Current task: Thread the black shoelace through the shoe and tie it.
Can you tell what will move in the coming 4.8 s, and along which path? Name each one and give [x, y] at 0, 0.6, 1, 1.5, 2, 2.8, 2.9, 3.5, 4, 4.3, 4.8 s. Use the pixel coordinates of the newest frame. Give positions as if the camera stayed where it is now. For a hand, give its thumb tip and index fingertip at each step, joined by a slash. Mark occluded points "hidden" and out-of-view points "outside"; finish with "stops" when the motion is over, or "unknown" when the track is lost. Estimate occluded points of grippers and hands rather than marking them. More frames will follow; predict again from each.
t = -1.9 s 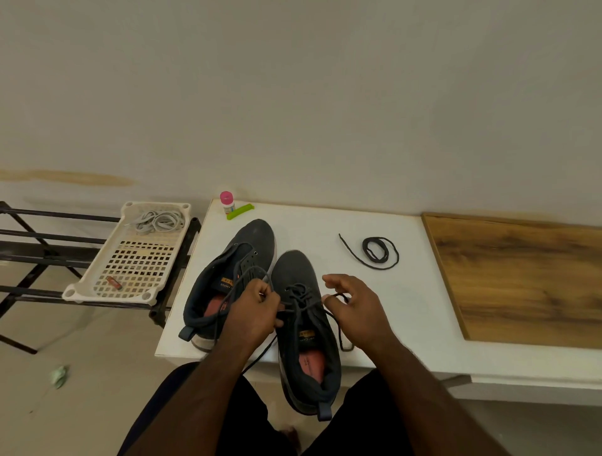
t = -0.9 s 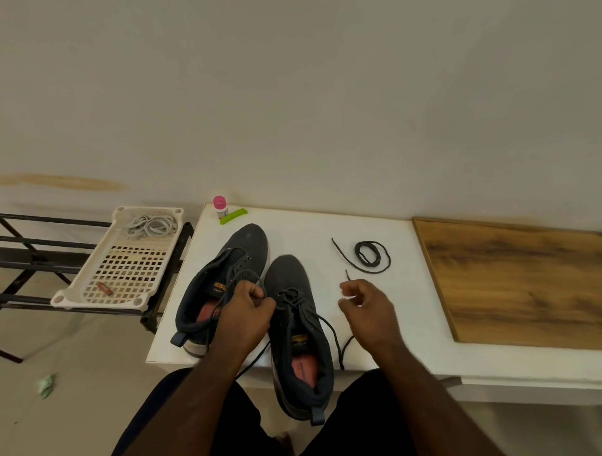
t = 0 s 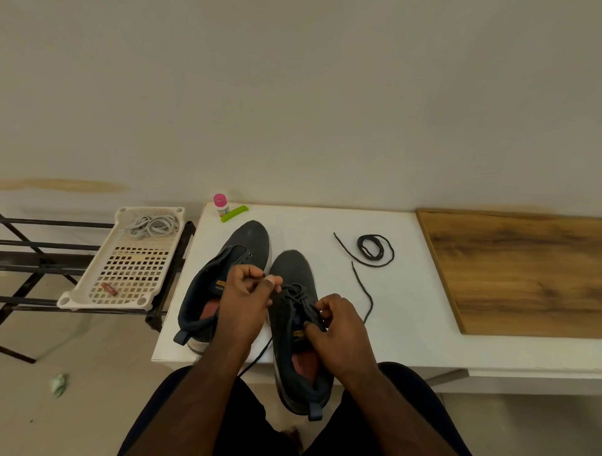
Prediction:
left hand: [269, 276]/[260, 272] [293, 263]/[295, 250] [271, 296]/[276, 286] [260, 281]/[256, 263] [288, 295]/[299, 289] [278, 285]/[285, 285] [285, 292]/[293, 286] [289, 291]/[293, 297] [279, 289]/[287, 283] [279, 288]/[283, 284] [273, 296]/[280, 293]
right hand: [307, 323]/[316, 312] [321, 269]/[315, 274] [345, 242]/[343, 230] [334, 278]/[335, 262] [318, 305]/[314, 296] [314, 305]/[311, 293] [314, 304]/[311, 293] [313, 305]/[311, 297] [312, 302]/[310, 296] [307, 302]/[309, 296] [310, 302]/[307, 301]

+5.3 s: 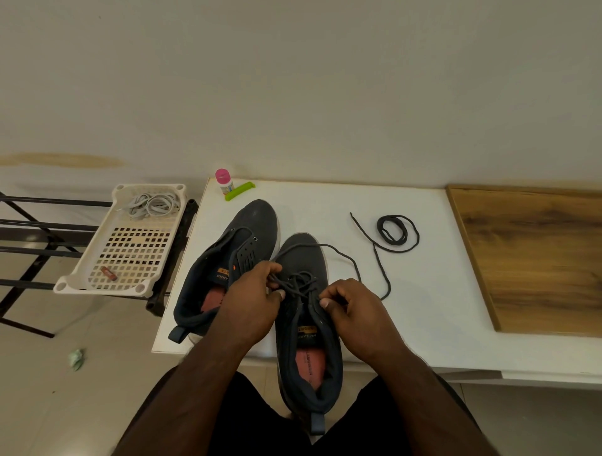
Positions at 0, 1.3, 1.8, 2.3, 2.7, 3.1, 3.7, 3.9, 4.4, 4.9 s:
black shoelace: [302, 285] [307, 287] [308, 288] [307, 287] [304, 286] [306, 288] [320, 294] stops
left hand: [281, 286]/[280, 262] [286, 293]/[273, 290] [283, 288]/[282, 297] [285, 292]/[286, 297] [285, 292]/[287, 296] [281, 292]/[281, 299] [324, 318]/[331, 296] [324, 323]/[331, 297] [319, 324]/[322, 294] [304, 315]/[312, 305]
right hand: [324, 298]/[323, 302] [341, 299]/[323, 289] [355, 306]/[333, 290] [336, 298]/[319, 292] [333, 301]/[317, 291] [341, 299]/[328, 294] [357, 281]/[350, 285] [339, 292]/[338, 285] [341, 294]/[333, 284] [344, 298]/[336, 290]

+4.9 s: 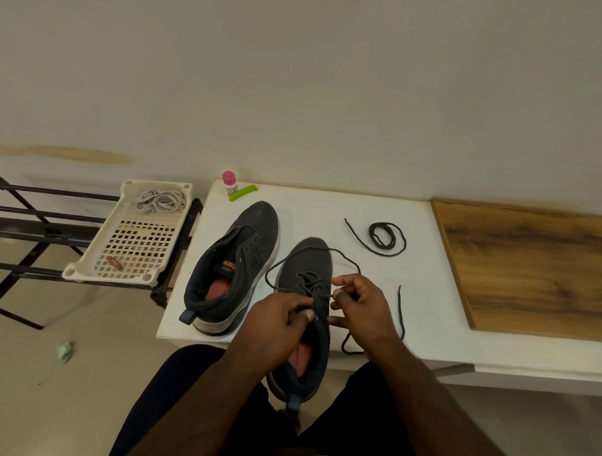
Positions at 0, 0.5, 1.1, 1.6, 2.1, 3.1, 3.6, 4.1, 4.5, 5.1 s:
black shoelace: [315, 289] [310, 284] [302, 282] [304, 281] [306, 281] [316, 283] [315, 283] [317, 285] [304, 285] [320, 287]
left hand: [304, 303]/[311, 295] [304, 300]/[296, 293] [288, 290]/[288, 297] stops
right hand: [339, 292]/[332, 283] [314, 288]/[320, 283] [317, 282]/[303, 281] [316, 281]/[308, 277] [329, 274]/[322, 277] [357, 279]/[345, 270] [353, 277]/[342, 273] [358, 282]/[348, 278] [315, 281]/[312, 283] [364, 275]/[356, 269]

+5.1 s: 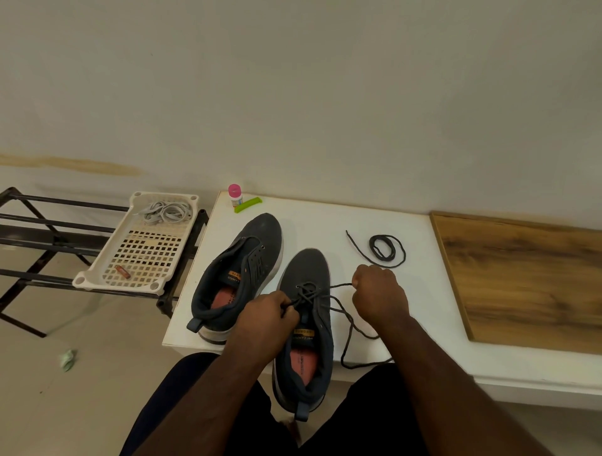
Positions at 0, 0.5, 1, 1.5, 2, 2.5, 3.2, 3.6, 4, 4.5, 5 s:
black shoelace: [322, 297] [303, 295] [316, 296] [316, 299] [320, 297] [312, 296] [305, 296] stops
left hand: [293, 303]/[291, 306] [292, 304]/[292, 307] [293, 304]/[293, 307] [304, 306]/[297, 303] [304, 302]/[299, 304] [294, 299]/[298, 302] [291, 304]/[299, 303] [284, 302]/[296, 305] [284, 305]/[296, 305] [285, 303]/[297, 303] [291, 299]/[297, 300]
right hand: [365, 286]/[357, 280] [320, 292]/[312, 292] [351, 294]/[336, 286] [320, 289]/[315, 282] [342, 285]/[323, 276] [320, 294]/[319, 289] [304, 304]/[299, 299] [306, 304]/[306, 299] [304, 304]/[306, 300] [306, 304]/[308, 301] [312, 299]/[304, 301]

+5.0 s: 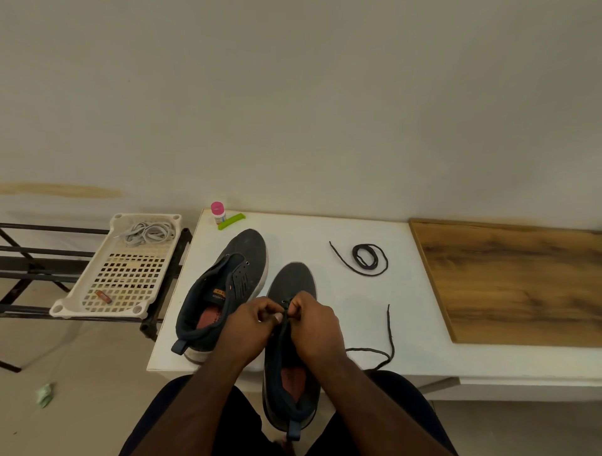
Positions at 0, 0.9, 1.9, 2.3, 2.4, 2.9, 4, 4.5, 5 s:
black shoelace: [287, 307] [299, 316] [298, 313] [295, 313] [295, 313] [289, 311] [280, 315] [277, 313] [278, 308]
left hand: [278, 314]/[283, 314] [239, 282]/[247, 286] [266, 317]/[282, 303] [265, 294]/[272, 293] [260, 291]/[266, 286] [263, 291]/[263, 287] [257, 290]/[262, 290] [264, 292]/[266, 294] [234, 280]/[257, 284]
right hand: [298, 312]/[290, 315] [276, 355]/[275, 326] [275, 353]/[272, 336] [276, 354]/[273, 333] [276, 354]/[274, 331] [275, 355]/[272, 336] [275, 353]/[273, 336] [276, 354]/[274, 339] [279, 347]/[274, 332]

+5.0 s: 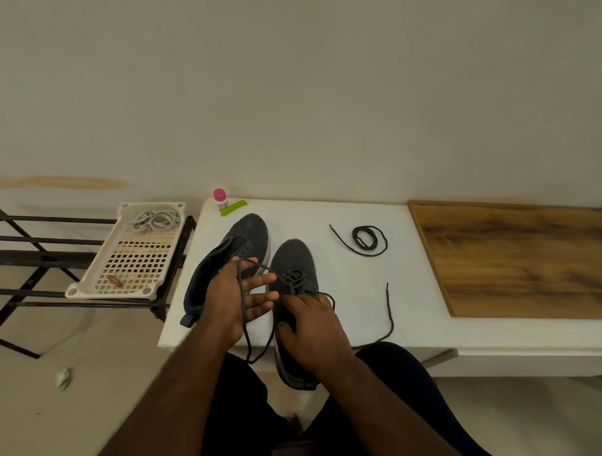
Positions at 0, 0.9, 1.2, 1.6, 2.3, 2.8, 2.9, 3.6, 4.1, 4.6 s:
black shoelace: [279, 283] [309, 292] [313, 289] [292, 282] stops
left hand: [237, 257]/[259, 261] [294, 290]/[286, 284] [301, 297]/[289, 292] [282, 293]/[286, 297] [281, 293]/[285, 294] [282, 293]/[286, 294] [282, 293]/[285, 294] [276, 295]/[286, 295] [276, 292]/[287, 292] [283, 290]/[284, 294]
right hand: [281, 318]/[277, 306] [390, 292]/[388, 282] [366, 249]/[361, 244] [302, 291]/[295, 291] [296, 293]/[291, 299] [295, 288]/[296, 297] [294, 287]/[295, 296] [297, 294]/[297, 291] [302, 290]/[298, 291] [299, 284]/[296, 286]

